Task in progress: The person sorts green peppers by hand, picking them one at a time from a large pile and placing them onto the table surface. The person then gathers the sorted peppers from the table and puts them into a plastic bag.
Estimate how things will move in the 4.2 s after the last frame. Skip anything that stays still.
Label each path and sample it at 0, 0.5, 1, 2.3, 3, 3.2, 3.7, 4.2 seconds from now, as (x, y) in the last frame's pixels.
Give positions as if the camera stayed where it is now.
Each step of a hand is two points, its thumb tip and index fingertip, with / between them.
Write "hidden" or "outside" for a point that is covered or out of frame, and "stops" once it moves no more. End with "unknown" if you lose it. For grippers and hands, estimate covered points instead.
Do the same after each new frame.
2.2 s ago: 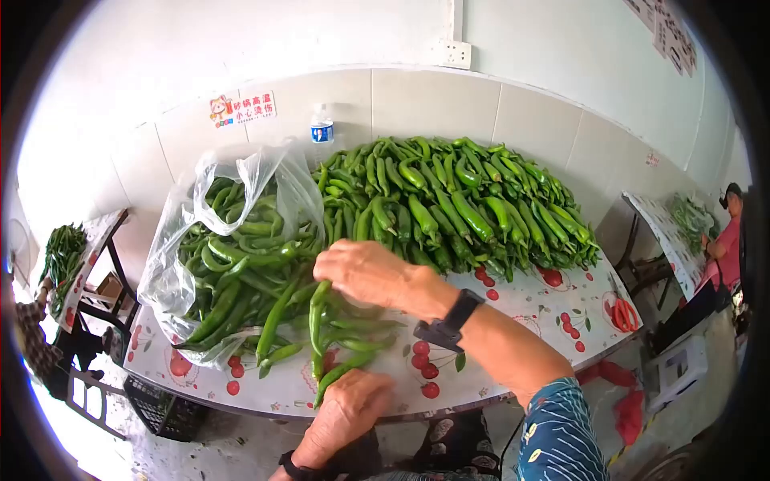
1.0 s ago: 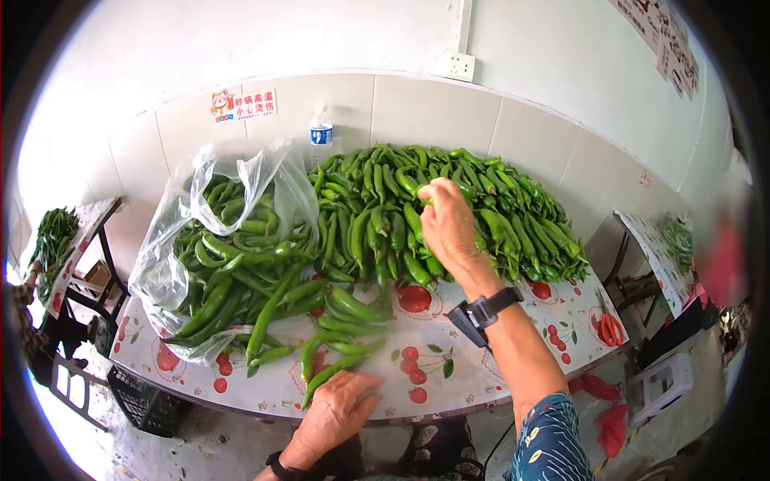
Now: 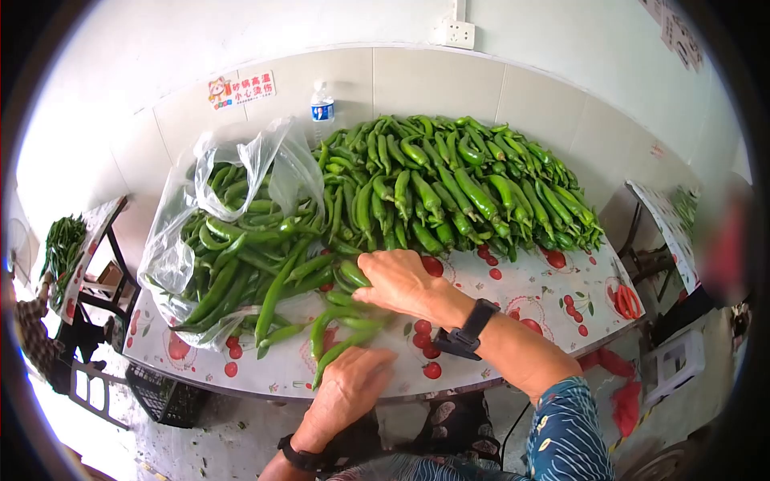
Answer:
plump green pepper: (354, 274) (425, 193) (419, 187) (413, 192) (417, 182) stops
crescent green pepper: (343, 299) (343, 299) (343, 299) (343, 299) (343, 299) (343, 299) (343, 299) (365, 274)
right hand: (362, 288)/(373, 274) (446, 199)/(439, 180) (437, 183)/(416, 171) (414, 190)/(410, 183) (440, 180)/(442, 169) (415, 192)/(422, 171) (405, 213)/(400, 203) (391, 293)/(389, 283)

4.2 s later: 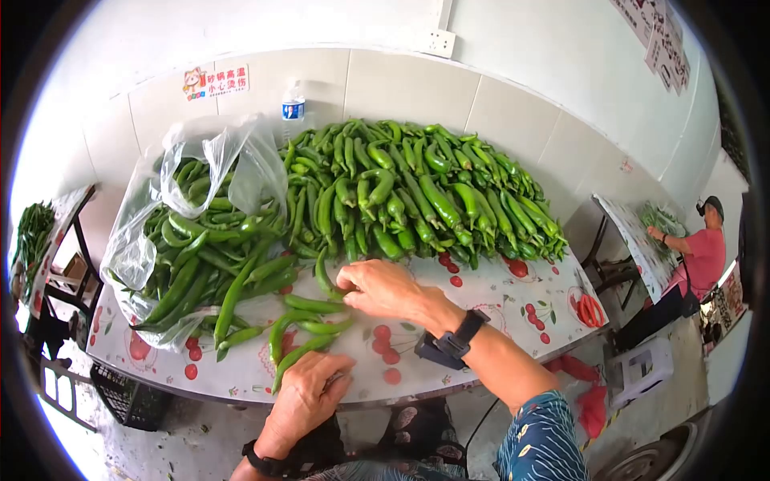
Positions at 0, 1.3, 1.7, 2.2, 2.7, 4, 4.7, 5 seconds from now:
pointed green pepper: (315, 305) (314, 304) (352, 255) (357, 324) (412, 228) hidden hidden hidden
hooked green pepper: (284, 322) (284, 322) (284, 322) (284, 322) (284, 322) (284, 322) (271, 315) (299, 295)
left hand: (346, 379)/(349, 365) (347, 379)/(349, 363) (337, 366)/(335, 349) (363, 371)/(348, 335) (351, 375)/(343, 355) (351, 376)/(349, 362) (242, 344)/(226, 310) (252, 355)/(236, 324)
right hand: (351, 298)/(349, 287) (340, 310)/(337, 297) (380, 261)/(381, 251) (364, 301)/(361, 293) (414, 252)/(404, 239) (410, 203)/(406, 193) (290, 308)/(278, 295) (320, 283)/(308, 271)

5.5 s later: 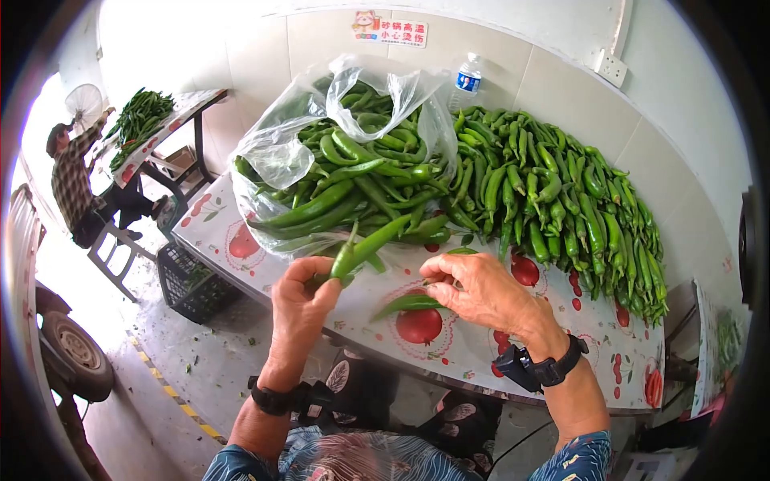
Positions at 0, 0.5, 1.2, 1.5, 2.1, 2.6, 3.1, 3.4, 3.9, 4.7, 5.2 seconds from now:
long green pepper: (377, 240) (474, 233) (625, 205) hidden hidden hidden hidden hidden hidden hidden hidden
small green pepper: (344, 259) (366, 271) (399, 289) (413, 297) (406, 292) (469, 287) (641, 242) hidden hidden hidden hidden
tapered dark green pepper: (409, 303) (409, 303) (409, 303) (409, 303) (409, 303) (432, 320) (435, 310) (433, 303) (446, 287) (662, 242) hidden
left hand: (335, 280)/(332, 271) (422, 296)/(418, 272) (409, 312)/(427, 286) (409, 310)/(423, 284) (400, 305)/(416, 280) (404, 314)/(427, 296) (402, 309)/(423, 296) (404, 304)/(422, 290) (417, 294)/(426, 293) (437, 329)/(437, 324) (432, 334)/(439, 326)
right hand: (430, 290)/(426, 272) (475, 241)/(456, 235) (622, 213)/(631, 211) (626, 238)/(632, 239) (614, 222)/(613, 212) (494, 288)/(488, 274) (645, 247)/(653, 244) (641, 243)/(641, 236) (448, 305)/(445, 266) (671, 257)/(673, 257) (645, 253)/(650, 253)

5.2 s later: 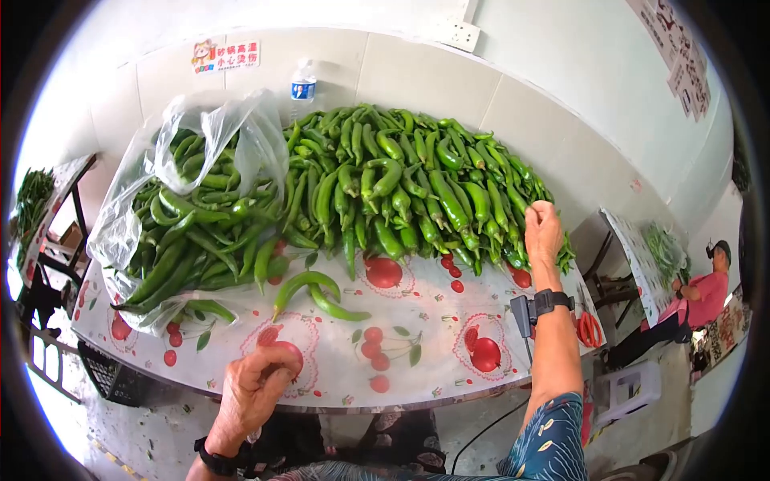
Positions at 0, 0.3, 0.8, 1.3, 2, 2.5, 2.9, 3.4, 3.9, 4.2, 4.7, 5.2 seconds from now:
hooked green pepper: (306, 278) (306, 278) (299, 281) (305, 331) (363, 268) (552, 201) hidden hidden hidden hidden hidden hidden
curved green pepper: (334, 309) (334, 309) (334, 309) (334, 309) (334, 309) (334, 309) (334, 309) (328, 305) (316, 333) (313, 307) (399, 256) (549, 216)
left hand: (290, 373)/(292, 364) (291, 371)/(292, 361) (283, 371)/(289, 360) (295, 370)/(290, 345) (318, 381)/(312, 356) (298, 379)/(301, 367) (297, 377)/(299, 366) (297, 378)/(297, 364) (301, 366)/(297, 353) (315, 350)/(314, 320) (338, 371)/(340, 330) (319, 383)/(331, 368)
right hand: (527, 209)/(533, 207) (521, 206)/(522, 199) (329, 290)/(331, 275) (321, 322)/(303, 309) (360, 322)/(357, 307) (549, 217)/(555, 204) (533, 213)/(536, 204) (357, 319)/(355, 303) (351, 309)/(353, 294) (318, 354)/(317, 337) (390, 308)/(392, 293) (562, 226)/(558, 218)

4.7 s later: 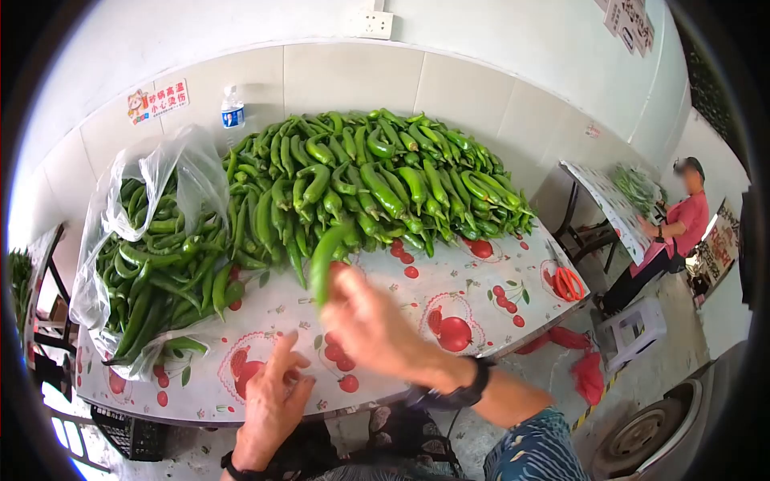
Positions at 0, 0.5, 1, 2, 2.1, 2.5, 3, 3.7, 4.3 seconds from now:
curved green pepper: (325, 259) (495, 180) hidden hidden hidden hidden hidden hidden hidden
dark green pepper: hidden hidden hidden hidden hidden (279, 286) (373, 338) (551, 180) (500, 179)
thick bright green pepper: hidden hidden hidden hidden hidden hidden (336, 383) (240, 367) (246, 369)
left hand: (303, 379)/(294, 340) (288, 393)/(294, 377) (291, 397)/(292, 381) (191, 274)/(199, 241) (191, 279)/(205, 253) (261, 337)/(280, 313) (349, 410)/(338, 372) (229, 361)/(223, 337) (243, 357)/(237, 337)
right hand: (326, 310)/(328, 295) (511, 187)/(506, 180) (483, 216)/(480, 207) (438, 335)/(435, 329) (438, 336)/(436, 330) (440, 336)/(435, 330) (420, 362)/(406, 311) (554, 204)/(555, 193) (518, 186)/(518, 174)

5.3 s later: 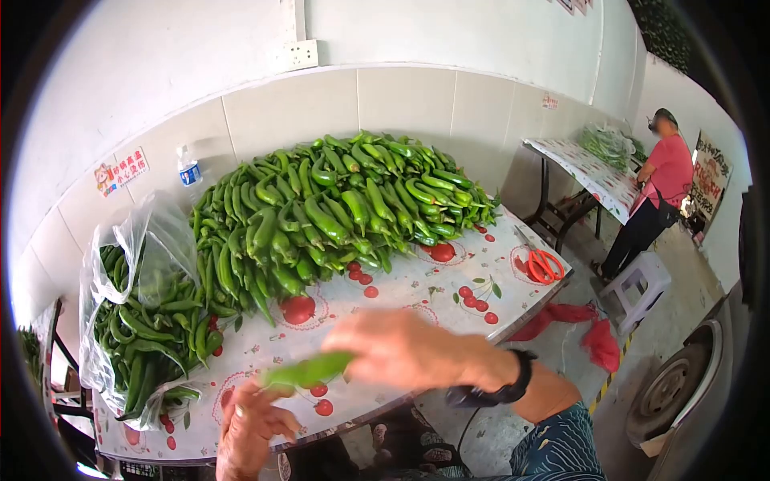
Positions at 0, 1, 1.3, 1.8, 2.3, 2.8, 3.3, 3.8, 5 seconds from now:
thick bright green pepper: (307, 370) (482, 170) (454, 168) (454, 180) (454, 180) hidden hidden hidden hidden
handful of green peppers: hidden hidden hidden hidden hidden hidden (159, 337) (193, 324) (205, 332)
left hand: (248, 405)/(261, 379) (260, 416)/(262, 405) (259, 415)/(258, 404) (258, 413)/(258, 405) (257, 412)/(258, 404) (257, 420)/(256, 408) (210, 402)/(197, 375) (211, 346)/(191, 305) (194, 358)/(186, 315)
right hand: (359, 348)/(337, 324) (493, 170)/(500, 170) (466, 166)/(471, 166) (470, 171)/(474, 173) (475, 166)/(477, 168) (412, 249)/(406, 252) (364, 385)/(349, 375) (364, 382)/(352, 373) (365, 379)/(355, 370)

